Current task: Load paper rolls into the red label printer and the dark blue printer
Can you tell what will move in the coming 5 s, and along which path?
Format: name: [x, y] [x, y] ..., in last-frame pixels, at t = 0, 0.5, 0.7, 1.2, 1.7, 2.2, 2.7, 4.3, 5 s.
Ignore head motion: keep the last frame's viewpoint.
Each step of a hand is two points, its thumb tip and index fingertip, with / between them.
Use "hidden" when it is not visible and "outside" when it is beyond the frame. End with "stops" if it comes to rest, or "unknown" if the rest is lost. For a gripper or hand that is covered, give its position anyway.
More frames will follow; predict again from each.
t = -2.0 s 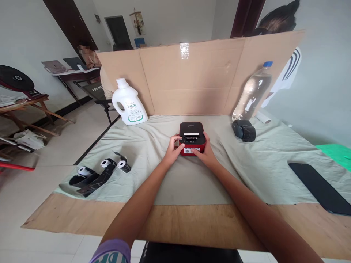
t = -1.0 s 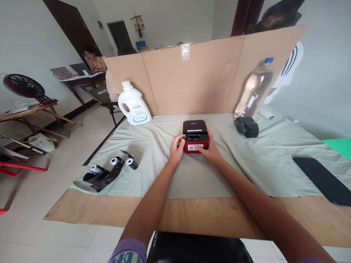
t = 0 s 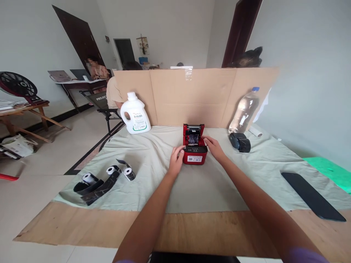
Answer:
red label printer: [195, 150] [190, 151] [187, 152] [184, 148] [182, 149] [187, 149] [195, 148] stops
thin black paper roll: hidden hidden hidden [149, 139] [139, 149] stops
white roll with black paper tail: [129, 174] [129, 174] [129, 174] [129, 174] [129, 174] [132, 163] [171, 139] [177, 158] [192, 144]
left hand: [182, 149]/[186, 146] [182, 149]/[186, 145] [182, 149]/[186, 145] [183, 149]/[187, 145] [184, 151]/[186, 144] [189, 154]/[184, 144] [174, 149]/[173, 143] unknown
right hand: [204, 138]/[200, 136] [195, 145]/[191, 146] [191, 144]/[191, 145] [148, 141]/[147, 136] [136, 151]/[139, 144] [131, 168]/[134, 167] [173, 142]/[176, 143] [179, 150]/[179, 153] [193, 143]/[190, 142]

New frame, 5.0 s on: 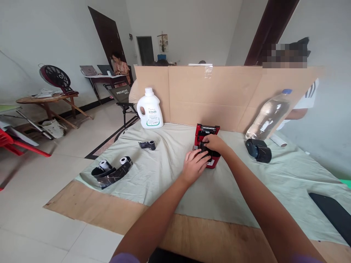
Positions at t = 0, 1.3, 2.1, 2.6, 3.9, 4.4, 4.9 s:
red label printer: [208, 153] [208, 152] [208, 152] [206, 152] [205, 151] [154, 130] [151, 133]
left hand: [206, 162]/[211, 157] [197, 154]/[197, 144] [198, 154]/[199, 144] [185, 147]/[183, 138] [195, 145]/[196, 144] [146, 126]/[147, 127] [141, 127]/[139, 124]
right hand: [206, 146]/[202, 144] [218, 146]/[218, 140] [218, 146]/[215, 142] [218, 147]/[215, 143] [202, 159]/[211, 144] unknown

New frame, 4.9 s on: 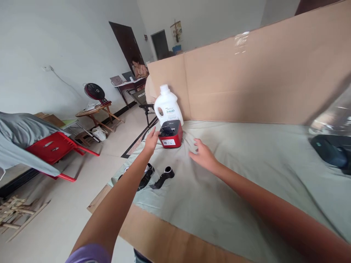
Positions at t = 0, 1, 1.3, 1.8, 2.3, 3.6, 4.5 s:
dark blue printer: [332, 151] [312, 148] [256, 147] [239, 157] [237, 161] stops
left hand: [159, 131]/[158, 127] [311, 231]/[309, 207] [257, 171]/[251, 157] [227, 161]/[232, 150] [225, 163]/[230, 153] [224, 169]/[232, 157] [226, 166]/[231, 155]
right hand: [191, 153]/[194, 140] [317, 158]/outside [263, 160]/[293, 142] [235, 168]/[261, 156] [246, 179]/[260, 159] [245, 184]/[257, 162] [246, 183]/[259, 161]

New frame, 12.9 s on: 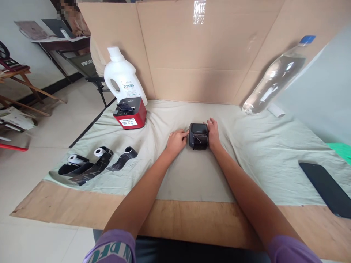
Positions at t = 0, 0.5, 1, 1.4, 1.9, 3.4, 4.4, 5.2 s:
white roll with curled black paper: hidden hidden hidden hidden hidden hidden [198, 133] [194, 107]
left hand: [184, 137]/[191, 133] [184, 136]/[190, 134] [184, 137]/[190, 134] [185, 136]/[190, 136] [184, 137]/[191, 134] [192, 131]/[191, 120] [189, 129]/[191, 123] [182, 138]/[184, 136]
right hand: [209, 121]/[209, 117] [208, 121]/[210, 116] [208, 121]/[210, 115] [207, 121]/[209, 116] [208, 121]/[209, 117] [209, 121]/[207, 117] [200, 130]/[198, 129] [195, 105]/[198, 110]

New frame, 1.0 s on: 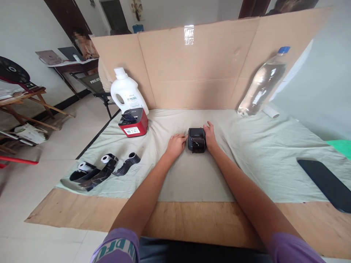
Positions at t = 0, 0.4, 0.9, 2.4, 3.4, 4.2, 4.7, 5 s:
white roll with curled black paper: hidden hidden hidden hidden [197, 137] [189, 113] [160, 136] [145, 137]
left hand: [184, 141]/[189, 138] [184, 140]/[189, 140] [183, 141]/[190, 139] [190, 135]/[189, 125] [187, 133]/[189, 128] [181, 142]/[183, 140] [179, 145]/[182, 145] unknown
right hand: [204, 125]/[207, 120] [204, 125]/[206, 121] [204, 125]/[206, 121] [205, 125]/[204, 121] [197, 134]/[196, 133] [190, 111]/[193, 115] [161, 130]/[163, 134] [143, 130]/[146, 133]

